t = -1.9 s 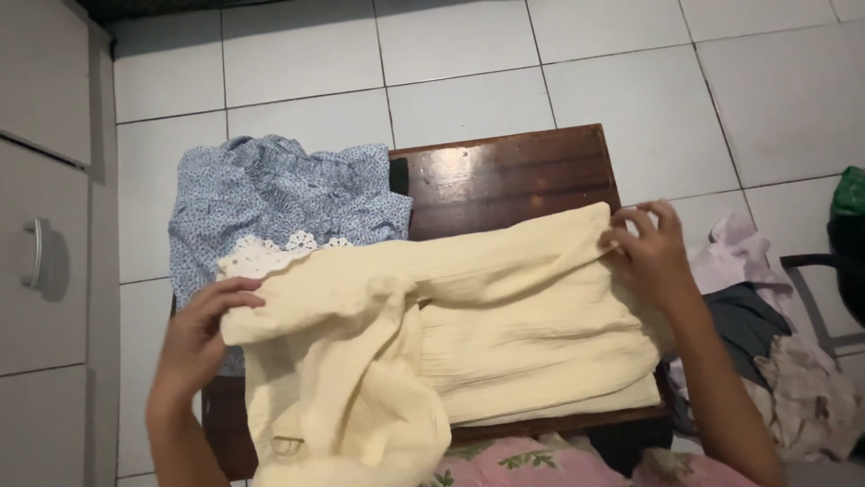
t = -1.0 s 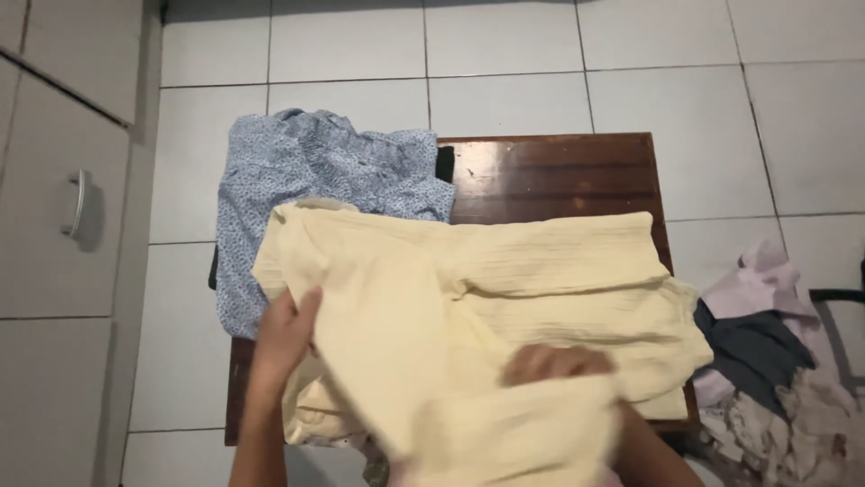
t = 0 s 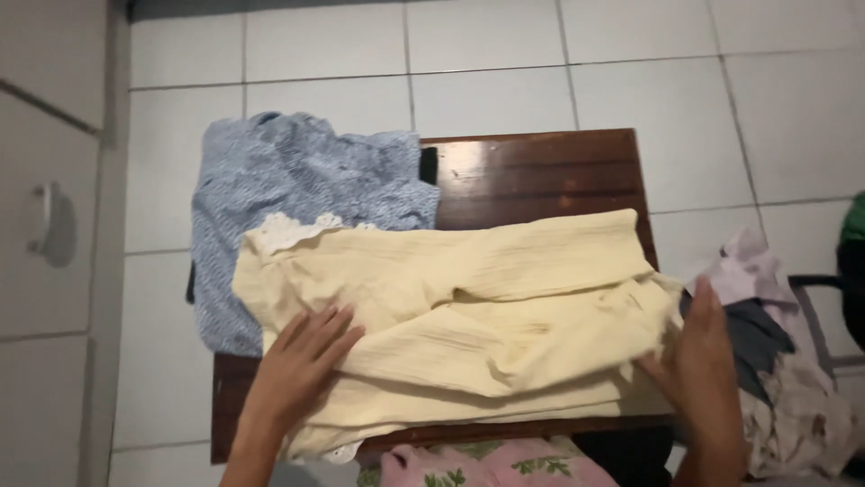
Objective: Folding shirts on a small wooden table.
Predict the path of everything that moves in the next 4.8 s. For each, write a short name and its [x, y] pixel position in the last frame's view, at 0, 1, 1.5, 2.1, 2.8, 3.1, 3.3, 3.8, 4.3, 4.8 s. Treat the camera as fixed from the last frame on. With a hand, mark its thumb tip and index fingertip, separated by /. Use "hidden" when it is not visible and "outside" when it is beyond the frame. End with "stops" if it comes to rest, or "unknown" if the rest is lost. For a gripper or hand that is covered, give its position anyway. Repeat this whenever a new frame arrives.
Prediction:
pale yellow blouse with white lace collar: [453, 325] [465, 329] [467, 318] [465, 319] [450, 276] [458, 280] [456, 285] [461, 286] [447, 277] [430, 284]
left hand: [332, 364]/[357, 327] [322, 248]/[300, 218] [327, 246]/[297, 214] [373, 253]/[371, 223] [312, 162]/[289, 180] [422, 240]/[408, 204] [428, 248]/[405, 202] [444, 267]/[426, 223] [448, 285]/[436, 240] [464, 320]/[446, 272]
right hand: [629, 339]/[673, 281] [610, 217]/[627, 215] [620, 220]/[646, 197] [539, 256]/[542, 223] [599, 137]/[615, 151] [422, 231]/[427, 200] [482, 227]/[498, 184] [443, 243]/[458, 202] [497, 269]/[512, 229] [614, 277]/[646, 245]

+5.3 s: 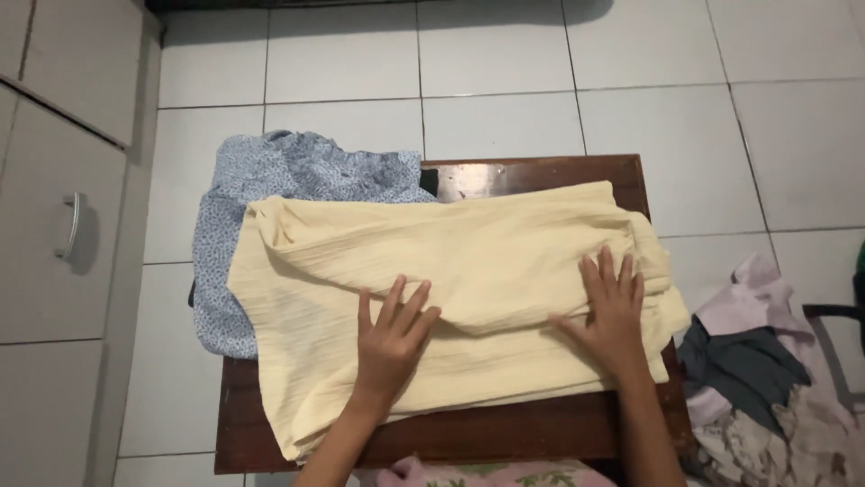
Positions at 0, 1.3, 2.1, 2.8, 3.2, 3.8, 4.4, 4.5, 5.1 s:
left hand: [429, 321]/[433, 307] [298, 187]/[282, 195] [359, 363]/[342, 347] [318, 437]/[294, 408] [289, 437]/[291, 420] [282, 397]/[265, 394] [268, 270]/[256, 259] [275, 246]/[279, 257] [338, 263]/[310, 230]
right hand: [552, 311]/[584, 257] [582, 172]/[600, 179] [660, 307]/[669, 302] [649, 343]/[670, 340] [666, 347]/[683, 354] [415, 419]/[405, 412] [400, 303]/[403, 260] [415, 288]/[404, 259] [467, 289]/[464, 257]

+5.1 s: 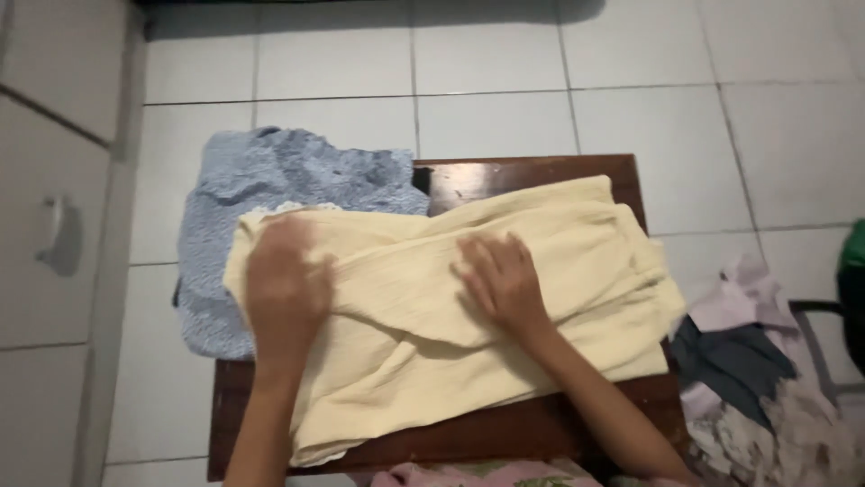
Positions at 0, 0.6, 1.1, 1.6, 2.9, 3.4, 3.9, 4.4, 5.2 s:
left hand: [329, 256]/[301, 222] [378, 323]/[392, 296] [376, 284]/[385, 261] [360, 307]/[388, 276] [300, 219]/[281, 226] [433, 284]/[408, 232] [452, 297]/[435, 246] [464, 312]/[453, 263] [336, 240]/[304, 211]
right hand: [461, 283]/[458, 250] [612, 219]/[627, 215] [609, 212]/[615, 208] [625, 234]/[637, 221] [555, 193]/[573, 186] [464, 278]/[474, 231] [456, 303]/[464, 260] [519, 298]/[535, 262] [365, 418]/[345, 374]

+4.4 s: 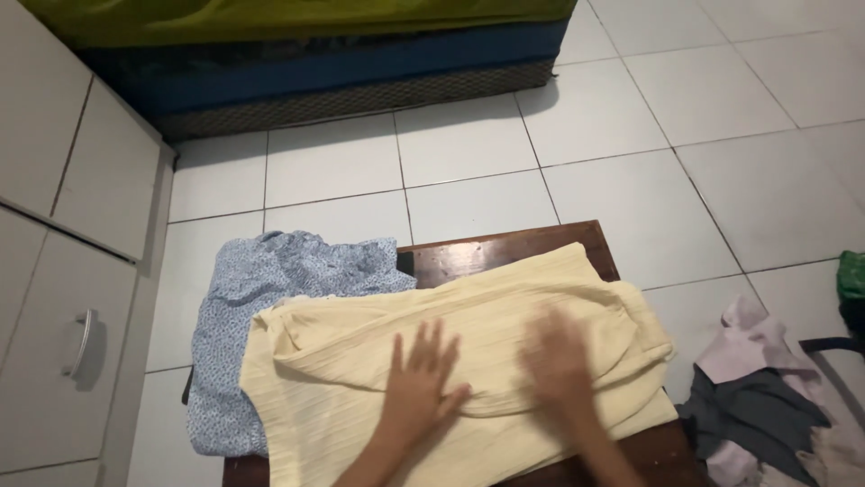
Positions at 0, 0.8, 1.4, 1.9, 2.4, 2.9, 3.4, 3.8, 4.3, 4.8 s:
pale yellow blouse with white lace collar: [457, 384] [457, 371] [442, 362] [441, 372] [445, 377] [446, 373] [492, 347] [563, 340] [529, 317] [515, 322]
left hand: [465, 383]/[449, 335] [339, 323]/[309, 298] [355, 329]/[348, 304] [410, 359]/[394, 318] [411, 357]/[392, 316] [287, 338]/[256, 331] [412, 215]/[408, 224] [479, 276]/[465, 269] [489, 277]/[481, 249] [583, 248]/[574, 236]
right hand: [517, 363]/[527, 326] outside/[352, 459] [386, 470]/[365, 434] [560, 297]/[579, 270] [501, 277]/[515, 242] outside [587, 458]/[557, 403] [642, 400]/[612, 376] [635, 324]/[650, 315] [584, 318]/[628, 300]

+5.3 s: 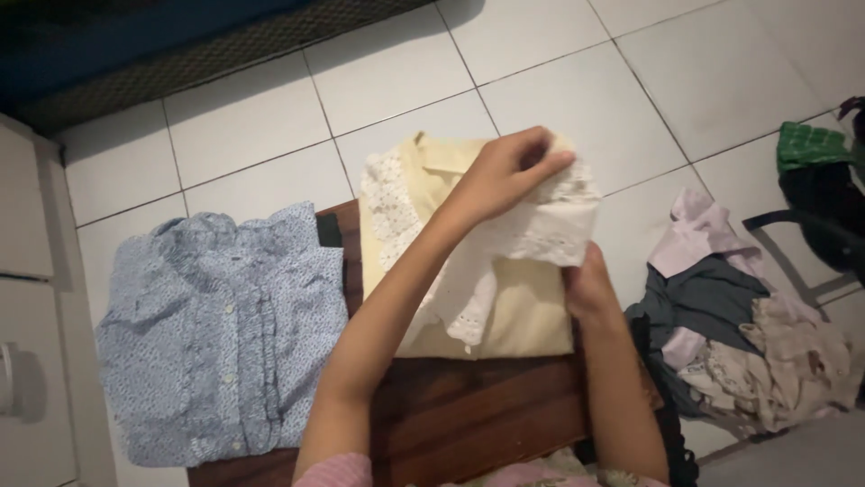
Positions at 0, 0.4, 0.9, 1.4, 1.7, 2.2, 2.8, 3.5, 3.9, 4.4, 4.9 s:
pale yellow blouse with white lace collar: [473, 253] [471, 264] [468, 261] [470, 269] [473, 269] [476, 275] [468, 262] [473, 270] [470, 274] [476, 275] [477, 273]
left hand: [560, 157]/[539, 162] [377, 274]/[358, 261] [487, 284]/[441, 247] [540, 383]/[545, 369] [399, 309]/[379, 301] [378, 258]/[350, 252] [352, 226]/[372, 222] [380, 311]/[383, 319] [381, 316]/[366, 306] [380, 311]/[373, 303] [388, 222]/[351, 208]
right hand: [553, 238]/[542, 226] [582, 279]/[566, 270] [584, 233]/[590, 213] [611, 255]/[594, 247] [559, 231]/[565, 246] [563, 215]/[557, 225] [547, 204]/[534, 204] [577, 300]/[571, 305] [569, 303]/[574, 294] [577, 232]/[550, 233] [561, 192]/[535, 190]

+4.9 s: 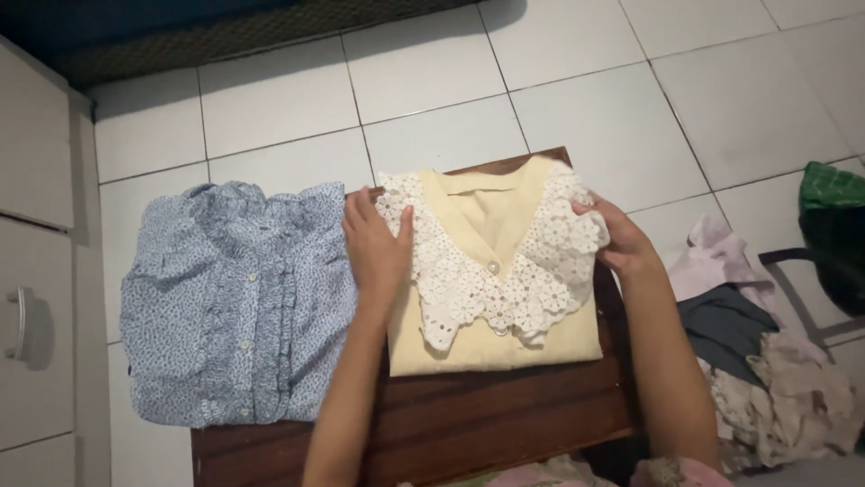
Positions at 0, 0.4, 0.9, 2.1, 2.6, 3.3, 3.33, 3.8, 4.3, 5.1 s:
pale yellow blouse with white lace collar: [493, 268] [484, 266] [483, 269] [479, 266] [476, 271] [486, 266] [487, 265] [486, 268] [483, 270] [489, 266]
left hand: [411, 208]/[375, 190] [532, 167]/[521, 159] [486, 199]/[464, 157] [497, 351]/[468, 297] [488, 347]/[460, 295] [521, 403]/[525, 343] [521, 404]/[525, 343] [414, 255]/[364, 228] [493, 316]/[457, 270] [420, 333]/[377, 296]
right hand: [585, 195]/[558, 191] [570, 189]/[568, 151] [595, 172]/[611, 149] [442, 299]/[413, 263] [570, 304]/[578, 304] [517, 305]/[504, 267] [522, 299]/[508, 261] [545, 192]/[548, 174] [423, 220]/[416, 183] [436, 390]/[432, 324]

